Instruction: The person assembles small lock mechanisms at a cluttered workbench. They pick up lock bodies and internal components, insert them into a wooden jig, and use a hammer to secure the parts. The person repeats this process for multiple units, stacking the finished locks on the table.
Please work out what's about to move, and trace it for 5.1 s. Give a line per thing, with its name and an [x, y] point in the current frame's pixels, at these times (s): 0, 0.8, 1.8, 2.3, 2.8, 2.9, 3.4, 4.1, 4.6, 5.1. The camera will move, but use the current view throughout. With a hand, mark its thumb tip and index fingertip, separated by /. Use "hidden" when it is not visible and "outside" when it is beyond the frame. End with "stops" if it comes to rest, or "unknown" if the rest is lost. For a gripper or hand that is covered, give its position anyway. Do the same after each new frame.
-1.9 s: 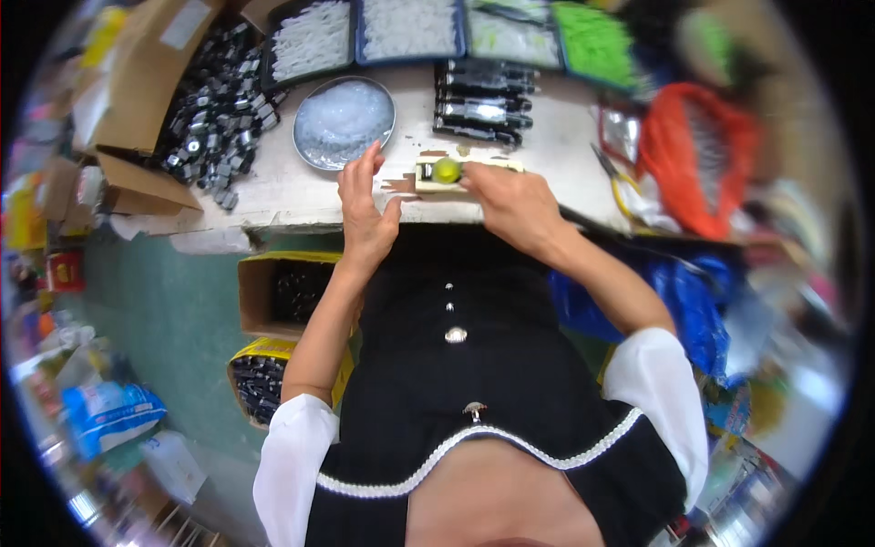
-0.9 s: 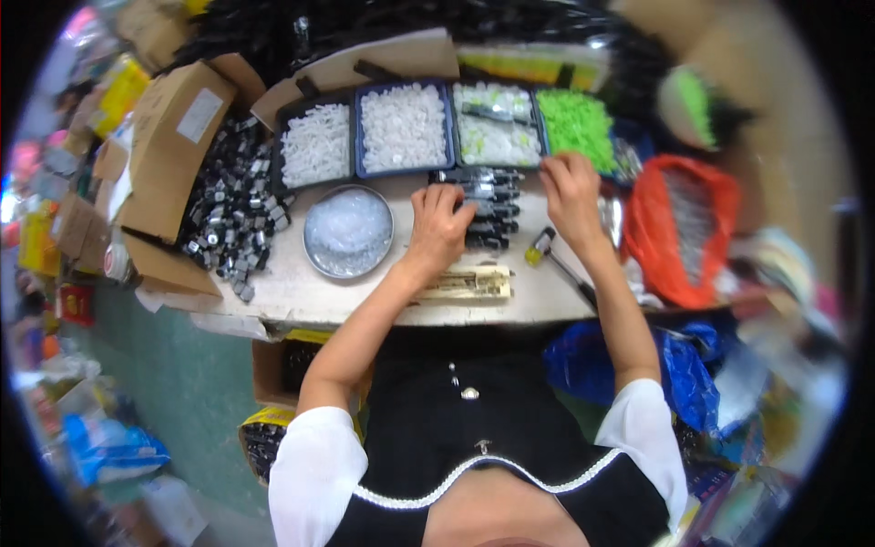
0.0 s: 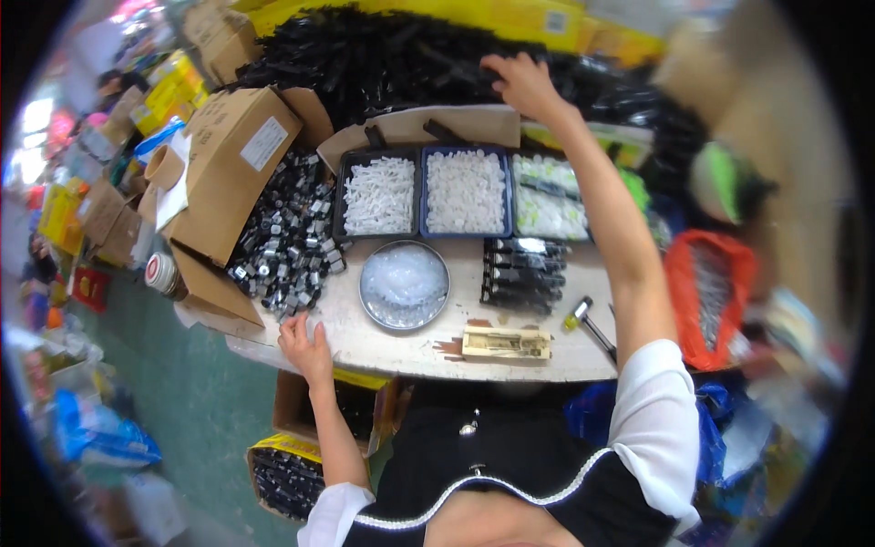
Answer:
long black lock body: hidden [536, 194] [527, 332] [517, 336] [502, 336] stops
bunch of long black lock bodies: hidden [482, 187] [500, 192] stops
small silver and black lock block: hidden [291, 324] [287, 317] [315, 318] [422, 336] [456, 331] [475, 332] stops
left hand: [319, 328]/[305, 315] [301, 335]/[288, 325] [297, 316]/[288, 309] [326, 322]/[314, 309] [432, 346]/[429, 328] [460, 344]/[462, 328] [474, 335]/[473, 328] [461, 219]/[451, 205] [455, 208]/[452, 199] [461, 207]/[462, 203]
right hand: [498, 85]/[484, 64] [525, 195]/[521, 177] [537, 331]/[550, 318] [493, 354]/[498, 320] [476, 347]/[482, 315] [492, 336]/[500, 313] [511, 336]/[513, 325] [635, 286]/[635, 284] stops

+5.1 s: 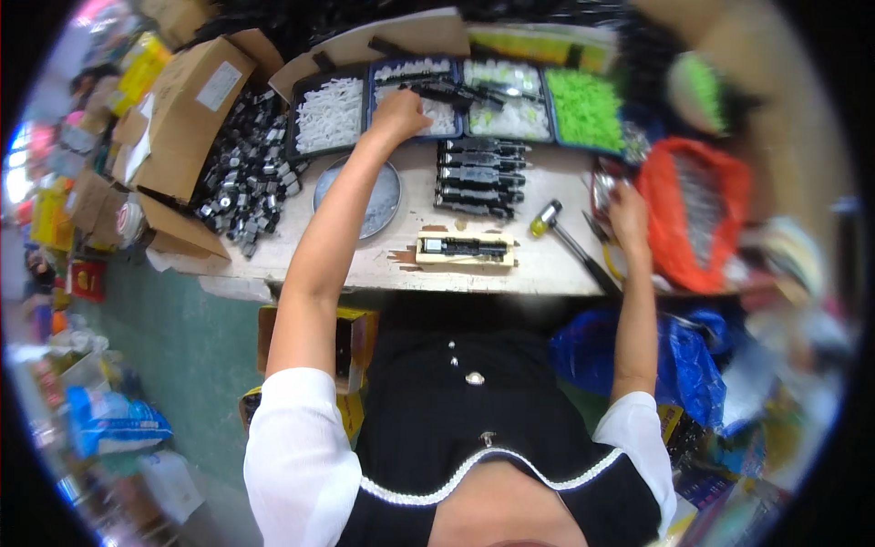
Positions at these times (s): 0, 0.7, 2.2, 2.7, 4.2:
left hand: [417, 120]/[418, 116] [424, 114]/[421, 108] [451, 240]/[450, 215] [441, 235]/[442, 219] [470, 197]/[461, 188]
right hand: [617, 197]/[613, 192] [609, 194]/[607, 189] [459, 221]/[459, 220] [458, 226]/[458, 221] [596, 195]/[595, 190]

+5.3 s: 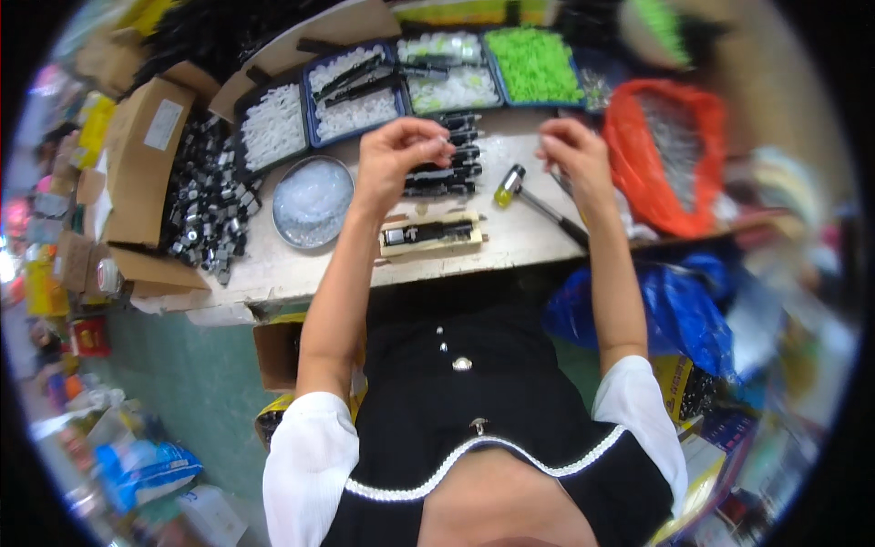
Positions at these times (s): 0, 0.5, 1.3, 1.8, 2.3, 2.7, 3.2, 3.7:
small white plastic piece: [447, 145] [442, 207] [431, 215] [427, 220] [422, 229] hidden hidden hidden
left hand: [439, 140]/[439, 133] [438, 220]/[430, 210] [429, 230]/[429, 222] [421, 224]/[421, 219] [421, 243]/[417, 222] [430, 233]/[430, 215] [537, 94]/[532, 83] [522, 76]/[525, 75]
right hand: [547, 142]/[543, 133] [444, 189]/[441, 177] [435, 212]/[430, 206] [435, 225]/[437, 218] [438, 235]/[438, 226] [517, 187]/[520, 180] [572, 156]/[572, 153] [575, 157]/[572, 152]

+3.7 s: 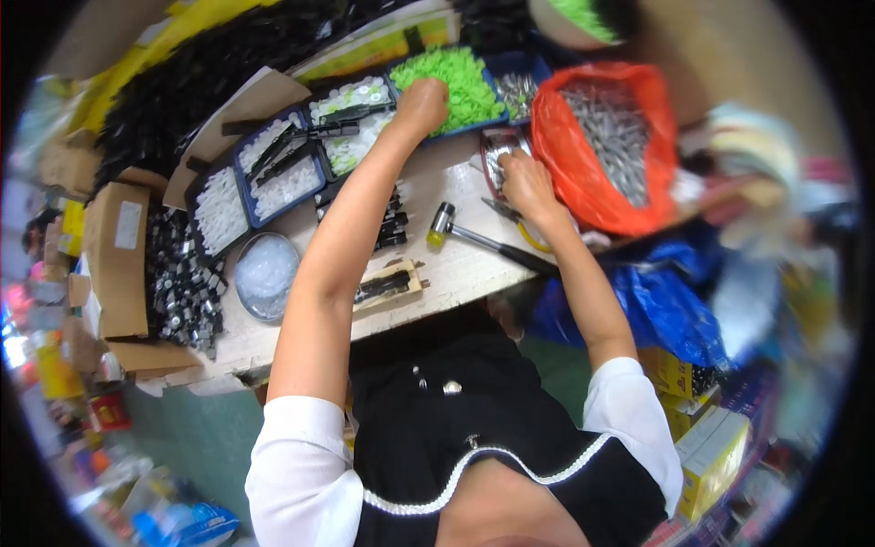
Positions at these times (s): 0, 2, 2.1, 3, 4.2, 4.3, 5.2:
small green plastic piece: hidden [389, 273] [388, 273] [369, 284] [375, 280] [376, 275] [372, 283]
left hand: [439, 104]/[444, 101] [385, 278]/[382, 266] [384, 279]/[381, 268] [364, 294]/[360, 290] [376, 287]/[370, 277] stops
right hand: [511, 174]/[507, 169] [392, 261]/[388, 260] [391, 262]/[387, 261] [381, 280]/[381, 277] [407, 369]/[412, 356] [400, 344]/[400, 326] [404, 379]/[400, 372]

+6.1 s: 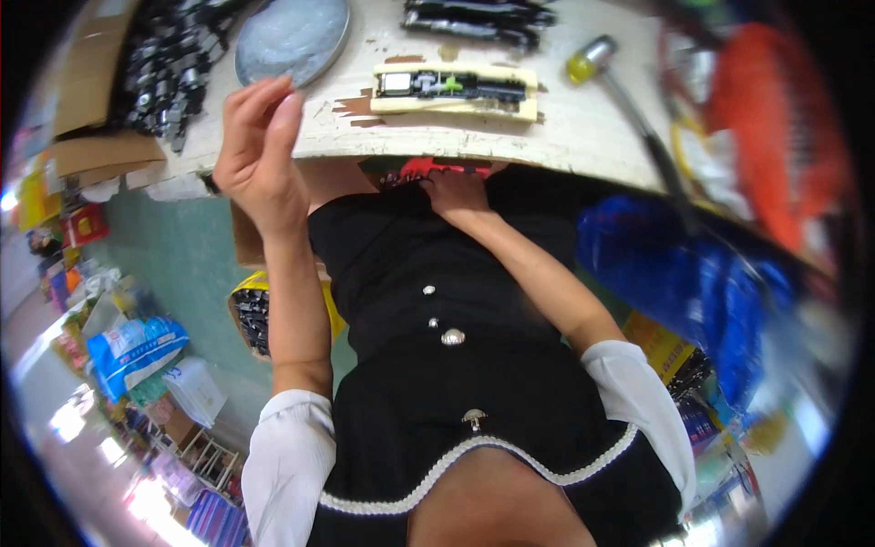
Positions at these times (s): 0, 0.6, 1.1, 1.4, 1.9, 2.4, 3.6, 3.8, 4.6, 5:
left hand: [293, 101]/[288, 82] [388, 146]/[393, 140] [435, 136]/[437, 134] [506, 134]/[508, 125] [506, 122]/[497, 100] [506, 130]/[498, 109] [364, 118]/[354, 114] [307, 116]/[295, 115] [308, 168]/[302, 166] [305, 178]/[299, 176]
right hand: [423, 185]/[434, 181] [466, 188]/[474, 170] [485, 191]/[493, 168] [495, 182]/[508, 172] [501, 171]/[510, 159] [500, 159]/[508, 147] [415, 129]/[414, 110] [396, 112]/[398, 100] [409, 126]/[410, 103] [525, 166]/[530, 149]

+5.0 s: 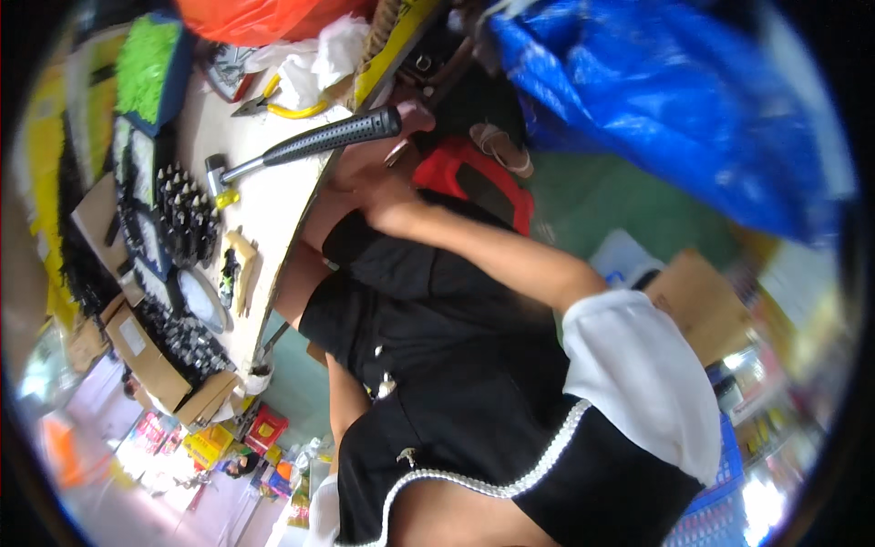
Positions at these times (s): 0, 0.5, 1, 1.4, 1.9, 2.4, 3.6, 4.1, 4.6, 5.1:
left hand: [317, 310]/[317, 310] [317, 307]/[317, 307] [320, 311]/[321, 311] [320, 308]/[321, 310] [321, 305]/[322, 307] [323, 300]/[324, 303] [302, 264]/[296, 258] [309, 266]/[306, 264] stops
right hand: [360, 200]/[349, 187] [397, 143]/[388, 125] [401, 152]/[404, 138] [389, 165]/[382, 157] [396, 147]/[394, 130] [400, 171]/[392, 164] [412, 124]/[419, 118] [432, 134]/[440, 130] [437, 133]/[444, 131] [443, 121]/[450, 119]

